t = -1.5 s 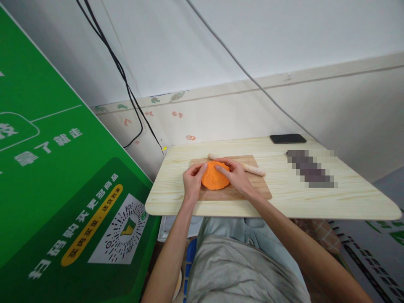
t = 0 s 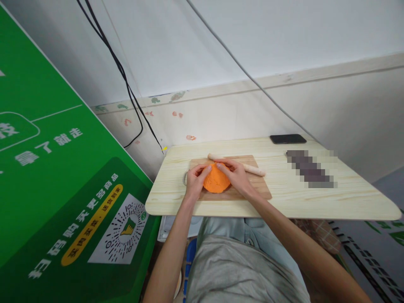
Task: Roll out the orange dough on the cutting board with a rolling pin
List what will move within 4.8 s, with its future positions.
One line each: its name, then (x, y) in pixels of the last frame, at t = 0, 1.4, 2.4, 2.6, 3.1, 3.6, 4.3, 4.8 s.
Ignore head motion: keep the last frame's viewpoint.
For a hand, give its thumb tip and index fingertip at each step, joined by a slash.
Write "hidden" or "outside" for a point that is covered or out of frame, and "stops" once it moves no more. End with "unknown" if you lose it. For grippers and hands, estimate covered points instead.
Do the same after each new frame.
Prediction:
orange dough: (216, 178) (212, 172) (209, 171) (209, 171) (210, 172) stops
left hand: (212, 166)/(211, 168) (210, 165)/(203, 165) (211, 167)/(202, 163) (212, 167)/(203, 163) (213, 168)/(204, 163) (214, 170)/(206, 165) stops
right hand: (216, 163)/(214, 163) (215, 166)/(214, 163) (218, 164)/(218, 168) (219, 164)/(220, 170) (221, 164)/(221, 168) (218, 163)/(220, 168) (218, 163)/(217, 168) (216, 166)/(215, 170)

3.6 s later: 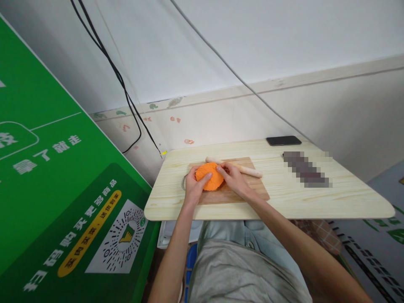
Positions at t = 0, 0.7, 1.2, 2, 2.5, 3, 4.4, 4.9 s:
orange dough: (210, 177) (211, 178) (210, 177) (217, 179) (217, 179) (217, 181) (216, 180) (220, 183)
wooden rolling pin: (234, 167) (234, 167) (234, 167) (231, 164) (218, 173) (218, 176) (231, 164) (229, 166)
left hand: (212, 173)/(204, 168) (214, 174)/(206, 169) (212, 172)/(205, 169) (203, 163)/(203, 160) (206, 163)/(208, 160) (210, 167)/(208, 162) (206, 172)/(204, 164) (216, 184)/(222, 176)
right hand: (216, 166)/(217, 171) (215, 166)/(215, 171) (214, 169)/(213, 173) (238, 168)/(235, 163) (226, 170)/(221, 170) (226, 166)/(225, 154) (243, 169)/(244, 167) (240, 170)/(242, 169)

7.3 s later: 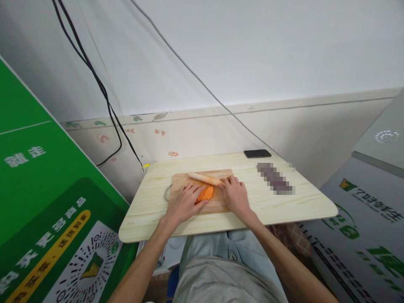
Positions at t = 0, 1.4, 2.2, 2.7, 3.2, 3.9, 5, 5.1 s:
wooden rolling pin: (210, 180) (208, 191) (209, 196) (206, 188) (206, 187) (208, 196) (207, 188) (206, 190)
wooden cutting board: (203, 191) (201, 198) (202, 198) (200, 201) (201, 198) (200, 195) (201, 198) (200, 199)
left hand: (206, 199)/(206, 188) (197, 181)/(197, 171) (197, 185)/(194, 176) (196, 175)/(195, 169) (196, 174)/(195, 169) (196, 188)/(192, 177) (195, 175)/(193, 168) (196, 178)/(193, 170)
right hand: (220, 183)/(222, 181) (219, 180)/(218, 172) (220, 187)/(219, 177) (216, 177)/(215, 167) (218, 177)/(217, 165) (220, 189)/(219, 175) (218, 178)/(217, 165) (218, 179)/(217, 167)

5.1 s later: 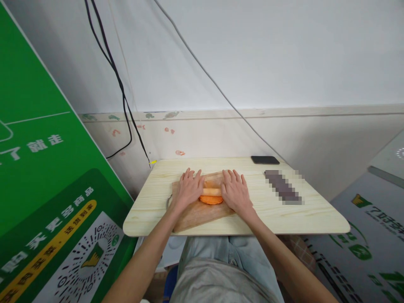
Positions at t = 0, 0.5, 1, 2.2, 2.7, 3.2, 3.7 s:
wooden rolling pin: (211, 192) (213, 200) (211, 188) (210, 196) (209, 194) (217, 174) (216, 175)
left hand: (202, 178)/(199, 170) (201, 191)/(199, 178) (202, 174)/(200, 168) (202, 185)/(200, 176) (195, 180)/(195, 172) (201, 183)/(198, 176) (207, 191)/(207, 190)
right hand: (224, 182)/(224, 170) (225, 194)/(226, 180) (221, 178)/(222, 169) (222, 189)/(223, 175) (218, 197)/(214, 189) (225, 179)/(225, 175) (225, 181)/(224, 177)

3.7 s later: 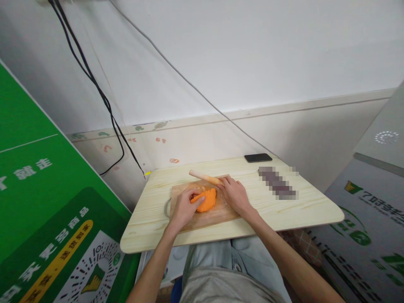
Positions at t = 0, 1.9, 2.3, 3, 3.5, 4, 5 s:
wooden rolling pin: (210, 179) (205, 193) (205, 202) (205, 196) (202, 187) (203, 190) (202, 195)
left hand: (202, 196)/(201, 195) (194, 185)/(191, 178) (192, 196)/(192, 185) (191, 188)/(187, 179) (191, 175)/(187, 169) (192, 176)/(189, 170) (173, 181)/(178, 179)
right hand: (219, 184)/(219, 180) (214, 182)/(214, 172) (216, 192)/(216, 180) (213, 185)/(212, 175) (209, 174)/(208, 166) (210, 175)/(209, 166) (212, 195)/(209, 191)

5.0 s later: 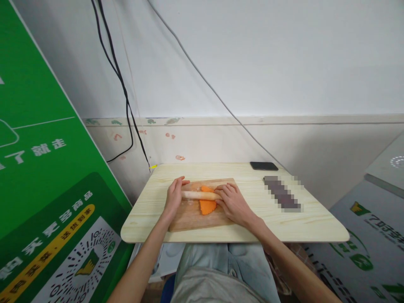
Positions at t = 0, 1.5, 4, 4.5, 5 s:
wooden rolling pin: (206, 195) (212, 180) (203, 188) stops
left hand: (180, 178)/(184, 176) (210, 208)/(212, 194) unknown
right hand: (217, 197)/(213, 192) (222, 186)/(220, 182) (217, 193)/(211, 185) stops

